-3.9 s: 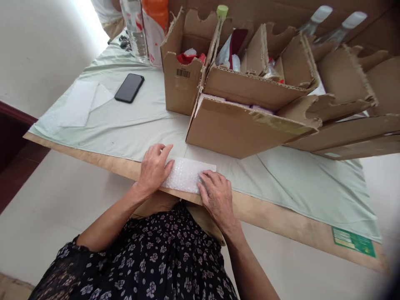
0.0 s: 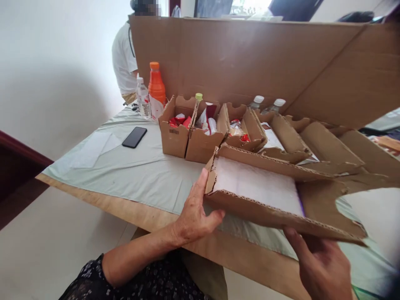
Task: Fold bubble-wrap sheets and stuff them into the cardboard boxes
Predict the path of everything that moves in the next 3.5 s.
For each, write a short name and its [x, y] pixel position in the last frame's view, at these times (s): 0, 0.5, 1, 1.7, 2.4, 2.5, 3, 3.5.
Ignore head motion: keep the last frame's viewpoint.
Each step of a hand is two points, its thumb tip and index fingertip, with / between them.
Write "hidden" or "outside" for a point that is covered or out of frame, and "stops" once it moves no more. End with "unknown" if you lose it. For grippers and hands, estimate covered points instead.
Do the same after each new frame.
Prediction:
folded bubble-wrap sheet: [256, 185] [124, 156] [128, 149] [152, 115] stops
cardboard box with purple-edged packs: [275, 198] [126, 166] [131, 153] [151, 124] stops
left hand: [215, 206]/[202, 169] [118, 191]/[103, 177] unknown
right hand: [277, 219]/[280, 215] [159, 163]/[160, 149] [151, 166]/[153, 150] [159, 166]/[153, 162] [158, 166]/[154, 166] [158, 165]/[155, 166] [157, 164]/[153, 165] [156, 177]/[152, 171]

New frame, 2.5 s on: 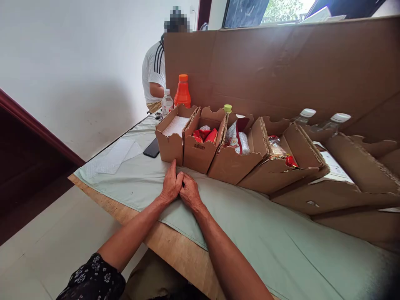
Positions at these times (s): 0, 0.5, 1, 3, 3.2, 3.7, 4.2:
small translucent bubble-wrap sheet: hidden hidden hidden hidden outside [295, 285] [281, 275]
left hand: [179, 172]/[177, 159] [180, 173]/[185, 171] [181, 177]/[184, 174] [182, 205]/[180, 192] [184, 203]/[181, 193] [316, 291]/[285, 249] [248, 250]/[240, 205]
right hand: [177, 180]/[173, 181] [176, 179]/[172, 179] [174, 193]/[170, 185] unknown

